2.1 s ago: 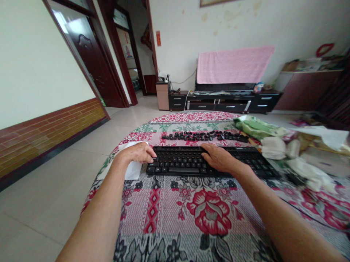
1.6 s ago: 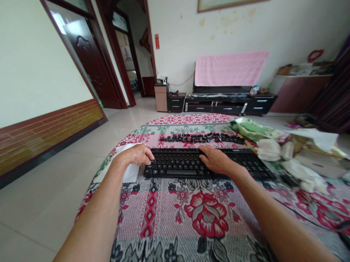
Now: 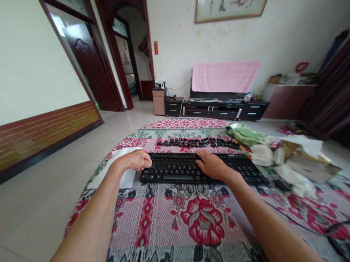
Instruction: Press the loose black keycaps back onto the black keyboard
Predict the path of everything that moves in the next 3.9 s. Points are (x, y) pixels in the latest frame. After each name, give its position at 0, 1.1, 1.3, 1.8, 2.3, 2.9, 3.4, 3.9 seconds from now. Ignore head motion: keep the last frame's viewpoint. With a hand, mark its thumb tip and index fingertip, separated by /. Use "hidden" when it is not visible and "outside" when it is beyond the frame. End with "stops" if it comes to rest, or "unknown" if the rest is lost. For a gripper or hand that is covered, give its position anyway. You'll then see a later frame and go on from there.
right hand: (197, 160)/(195, 155) (198, 160)/(195, 155) (197, 160)/(194, 155) (197, 160)/(194, 154) (198, 160)/(195, 155) (197, 160)/(195, 155) (197, 160)/(195, 154) (155, 167)/(156, 166)

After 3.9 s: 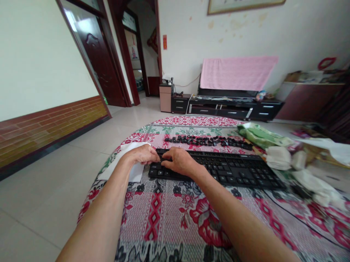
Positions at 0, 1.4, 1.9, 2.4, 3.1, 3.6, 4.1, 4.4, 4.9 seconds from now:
black keycap: (161, 161) (158, 159) (157, 161) (156, 162) (157, 161) (157, 161) (157, 161) (158, 159) (169, 151)
left hand: (159, 160)/(156, 163) (157, 157)/(153, 160) (154, 159)/(154, 160) (152, 160)/(154, 162) (152, 159)/(154, 160) (153, 159)/(155, 160) (155, 159)/(156, 161) (156, 157)/(154, 159) (155, 156)/(152, 158)

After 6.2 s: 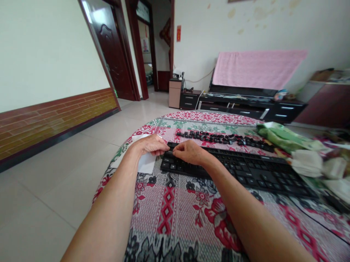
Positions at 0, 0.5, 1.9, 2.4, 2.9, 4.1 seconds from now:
left hand: (170, 149)/(165, 152) (167, 152)/(165, 154) (166, 155)/(166, 156) (167, 155)/(166, 156) (167, 156)/(165, 156) (170, 154)/(166, 155)
right hand: (175, 154)/(178, 160) (174, 155)/(175, 161) (175, 155)/(174, 157) (174, 180)/(174, 180) (197, 181)/(193, 173) (199, 180)/(193, 172)

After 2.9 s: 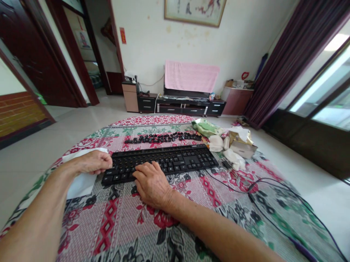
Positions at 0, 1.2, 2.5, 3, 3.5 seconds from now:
left hand: (110, 168)/(108, 168) (113, 165)/(111, 166) (116, 165)/(114, 165) stops

